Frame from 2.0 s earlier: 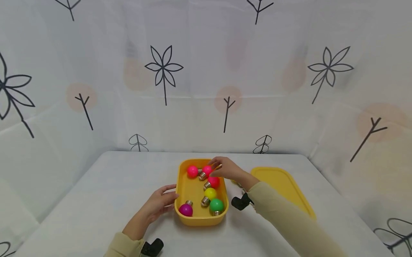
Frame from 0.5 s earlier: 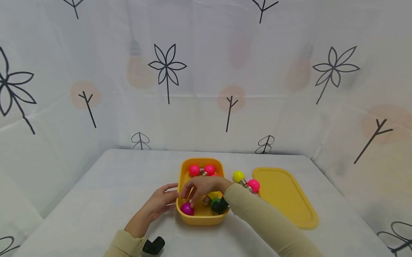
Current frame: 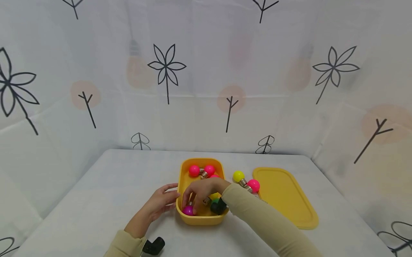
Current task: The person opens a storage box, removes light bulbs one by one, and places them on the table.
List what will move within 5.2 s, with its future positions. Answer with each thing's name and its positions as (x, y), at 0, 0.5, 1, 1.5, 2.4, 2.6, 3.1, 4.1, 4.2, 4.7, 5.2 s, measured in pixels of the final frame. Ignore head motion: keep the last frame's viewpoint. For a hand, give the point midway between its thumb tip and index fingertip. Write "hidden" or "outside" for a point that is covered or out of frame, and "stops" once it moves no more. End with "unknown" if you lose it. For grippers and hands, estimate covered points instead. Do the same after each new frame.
purple light bulb: (189, 210) (188, 207) (196, 199) (209, 189) (234, 178) (234, 180) (233, 184) (232, 189) stops
right hand: (194, 211) (195, 205) (203, 197) (216, 189) (241, 178) (242, 180) (240, 184) (240, 178) (238, 176) (226, 174) (212, 187)

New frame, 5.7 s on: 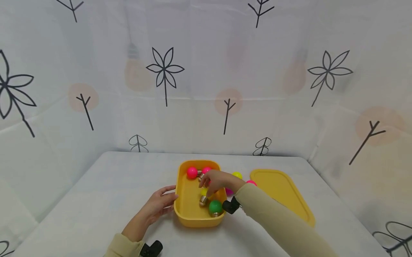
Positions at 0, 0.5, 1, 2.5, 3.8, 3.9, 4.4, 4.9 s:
yellow light bulb: (206, 194) (202, 196) (200, 186) (241, 192) (239, 200) stops
right hand: (209, 193) (207, 196) (205, 186) (246, 192) (248, 192) (248, 189) (239, 181) (220, 182)

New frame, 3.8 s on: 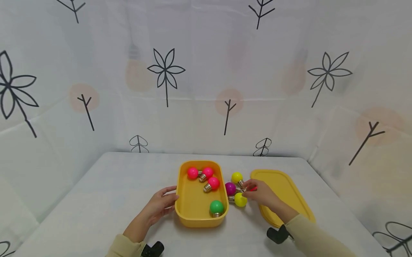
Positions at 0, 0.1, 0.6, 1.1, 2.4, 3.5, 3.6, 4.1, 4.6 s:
green light bulb: (216, 208) (216, 208) (216, 208) (216, 208) (194, 214) (194, 205) (197, 204) (220, 190) (246, 190)
right hand: (248, 192) (249, 189) (240, 181) (221, 182) (201, 211) (201, 206) (204, 204) (227, 192) (251, 191)

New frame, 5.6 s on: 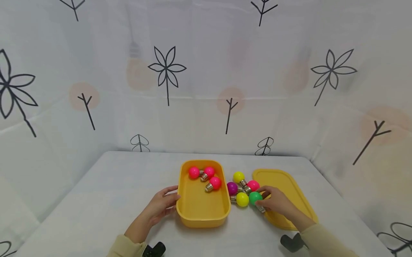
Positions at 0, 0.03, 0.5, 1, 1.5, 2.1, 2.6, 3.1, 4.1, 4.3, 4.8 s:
green light bulb: (256, 199) (255, 199) (253, 200) (248, 207) stops
pink light bulb: (215, 183) (215, 183) (215, 183) (215, 183) (215, 183) (215, 183) (215, 183) (215, 183) (186, 190) (185, 189) (193, 186)
right hand: (262, 200) (262, 200) (262, 198) (261, 184) (246, 172) (225, 168) (211, 170) (203, 177) (191, 190) (190, 189) (198, 185)

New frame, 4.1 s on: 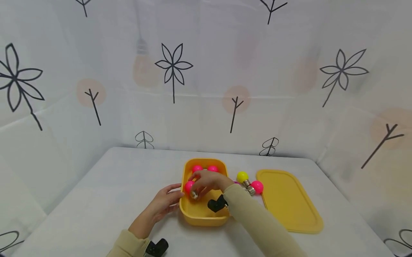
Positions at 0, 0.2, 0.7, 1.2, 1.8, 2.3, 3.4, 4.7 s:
pink light bulb: (191, 188) (190, 187) (197, 184) (224, 185) (250, 189) (260, 194) (259, 198) (260, 199)
right hand: (195, 188) (195, 187) (203, 184) (230, 184) (256, 189) (266, 194) (266, 193) (240, 173)

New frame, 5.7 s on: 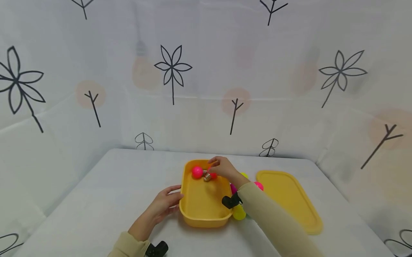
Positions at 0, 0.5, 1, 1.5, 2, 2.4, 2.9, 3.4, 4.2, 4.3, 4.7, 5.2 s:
pink light bulb: (212, 174) (208, 176) (201, 186) (197, 181) (212, 181) (230, 183) (244, 188) (245, 192) (245, 196) stops
right hand: (214, 168) (211, 172) (205, 186) (202, 181) (216, 180) (235, 184) (250, 188) (249, 193) (249, 193) (249, 190) (243, 182) (228, 175)

